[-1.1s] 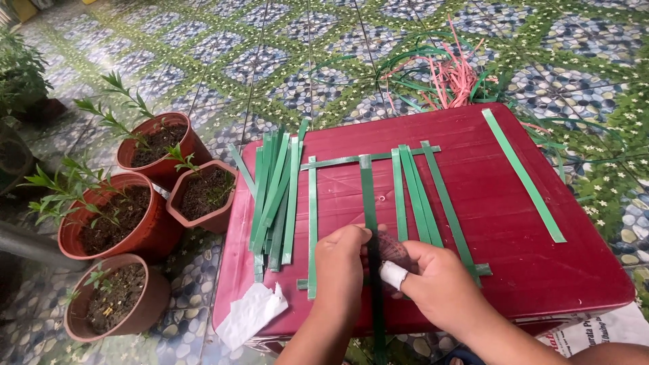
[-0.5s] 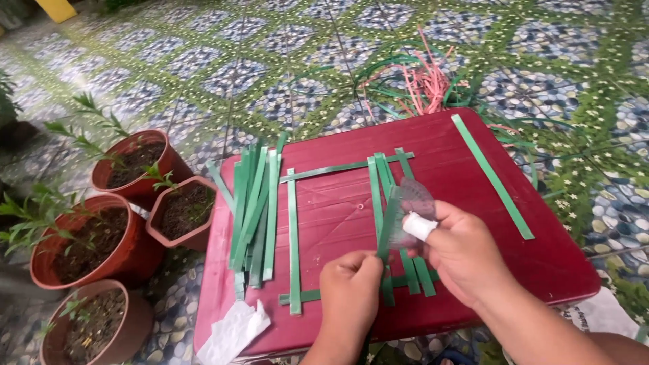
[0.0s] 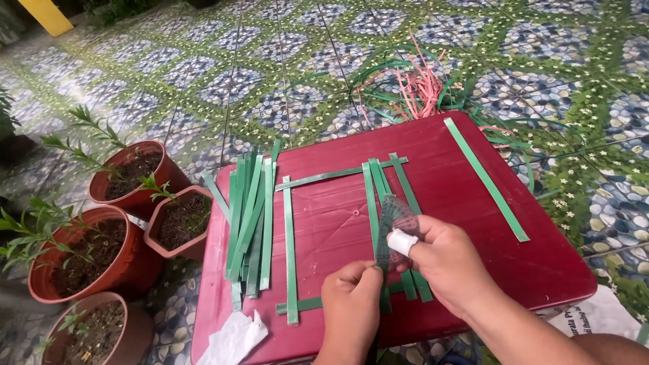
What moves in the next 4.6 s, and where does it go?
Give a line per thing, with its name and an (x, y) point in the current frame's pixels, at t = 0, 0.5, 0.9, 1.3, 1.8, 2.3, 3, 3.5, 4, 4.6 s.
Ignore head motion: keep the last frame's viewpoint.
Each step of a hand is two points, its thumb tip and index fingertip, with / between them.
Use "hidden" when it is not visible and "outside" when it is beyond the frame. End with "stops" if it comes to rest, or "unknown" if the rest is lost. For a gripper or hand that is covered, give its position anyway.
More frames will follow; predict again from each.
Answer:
green plastic strip: (381, 279) (380, 277) (381, 277) (382, 277) (359, 275) (393, 284) (389, 233) (367, 212) (370, 205) (375, 210)
clear plastic protractor: (398, 227) (398, 226) (398, 226) (398, 226) (452, 227) (454, 232) (456, 238) stops
left hand: (375, 273)/(384, 283) (374, 272)/(382, 287) (374, 272)/(385, 286) (373, 271)/(381, 289) (358, 251)/(365, 262) (403, 279)/(398, 301) (333, 283)/(333, 282) (276, 234)/(272, 231) (281, 236)/(278, 231) (277, 225)/(284, 223)
right hand: (395, 242)/(388, 235) (394, 242)/(386, 234) (394, 242)/(386, 238) (394, 240)/(387, 235) (458, 226)/(453, 206) (402, 230)/(404, 241) (474, 191)/(464, 179) (465, 206)/(458, 200) (467, 200)/(461, 192) (473, 185)/(458, 183)

